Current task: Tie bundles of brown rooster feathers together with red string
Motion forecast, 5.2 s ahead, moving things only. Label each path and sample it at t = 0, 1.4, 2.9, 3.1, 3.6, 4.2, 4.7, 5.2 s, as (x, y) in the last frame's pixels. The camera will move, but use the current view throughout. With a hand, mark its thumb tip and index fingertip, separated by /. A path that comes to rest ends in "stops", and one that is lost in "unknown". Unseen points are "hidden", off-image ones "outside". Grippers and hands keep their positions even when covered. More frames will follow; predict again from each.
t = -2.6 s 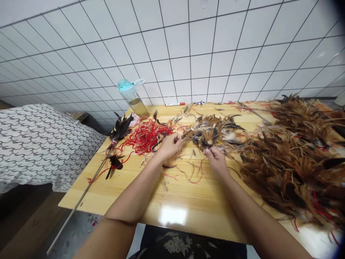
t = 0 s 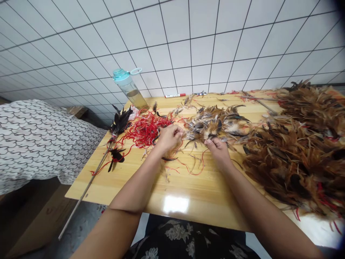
small bunch of brown rooster feathers: (211, 132) (203, 135) (212, 132) (212, 133) (207, 133) (203, 134) (209, 132) (203, 136)
left hand: (181, 134)/(183, 134) (197, 142)/(195, 142) (196, 137)/(198, 139) (193, 136)/(194, 138) (196, 141)/(196, 143) (198, 143)/(197, 144) (188, 135)/(190, 130) (200, 145)/(199, 147)
right hand: (207, 140)/(205, 144) (200, 144)/(202, 149) (209, 140)/(209, 144) (208, 140)/(210, 145) (203, 143)/(207, 149) (200, 145)/(205, 150) (205, 143)/(208, 147) (201, 146)/(203, 151)

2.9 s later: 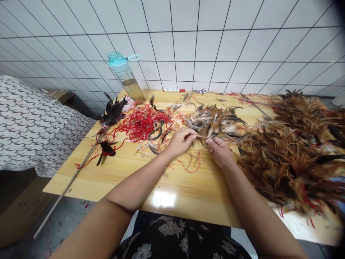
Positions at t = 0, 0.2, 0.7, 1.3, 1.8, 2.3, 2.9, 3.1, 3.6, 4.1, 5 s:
small bunch of brown rooster feathers: (211, 132) (211, 132) (205, 132) (202, 133) (209, 131) (202, 134) (202, 135) (201, 134) (200, 134) (200, 133) (206, 132)
left hand: (196, 135)/(197, 137) (193, 134)/(193, 136) (195, 139)/(195, 142) (197, 141)/(195, 142) (187, 132)/(189, 127) (198, 143)/(197, 145) (198, 144)/(194, 148) (199, 141)/(194, 145) (199, 141)/(194, 144) (202, 143)/(200, 144) (182, 136)/(188, 136)
right hand: (208, 139)/(207, 143) (207, 139)/(208, 144) (201, 142)/(205, 148) (198, 144)/(202, 149) (203, 141)/(206, 146) (199, 145)/(200, 149) (200, 146)/(197, 149) (198, 146)/(196, 149) (196, 146)/(196, 150) (202, 144)/(200, 151) unknown

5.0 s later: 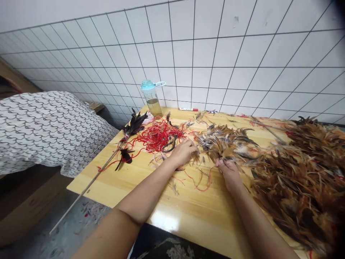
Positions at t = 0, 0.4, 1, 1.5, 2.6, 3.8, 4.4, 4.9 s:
left hand: (193, 151)/(199, 152) (199, 146)/(196, 148) (208, 154)/(209, 156) (192, 146)/(196, 145) (209, 153)/(204, 153) (209, 159)/(205, 160) (208, 157)/(208, 156) (209, 161)/(206, 164)

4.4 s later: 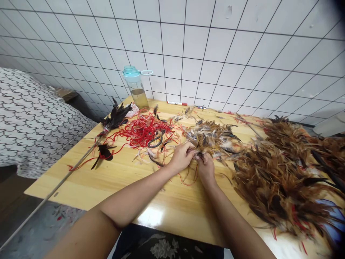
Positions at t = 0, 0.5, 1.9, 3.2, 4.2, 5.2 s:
left hand: (196, 152)/(196, 151) (196, 156)/(193, 158) (198, 152)/(194, 153) (198, 159)/(196, 158) (200, 160)/(199, 155) (185, 145)/(182, 145)
right hand: (197, 156)/(195, 159) (200, 159)/(196, 157) (197, 157)/(194, 158) (196, 160)/(198, 165) (198, 160)/(198, 164) (204, 155)/(205, 159)

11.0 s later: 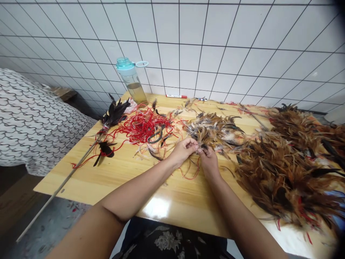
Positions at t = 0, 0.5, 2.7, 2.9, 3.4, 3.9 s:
left hand: (200, 146)/(197, 146) (201, 150)/(197, 151) (182, 139)/(185, 143) (191, 145)/(191, 148) (197, 149)/(193, 150) (193, 143)/(194, 145)
right hand: (198, 149)/(196, 150) (197, 151)/(196, 158) unknown

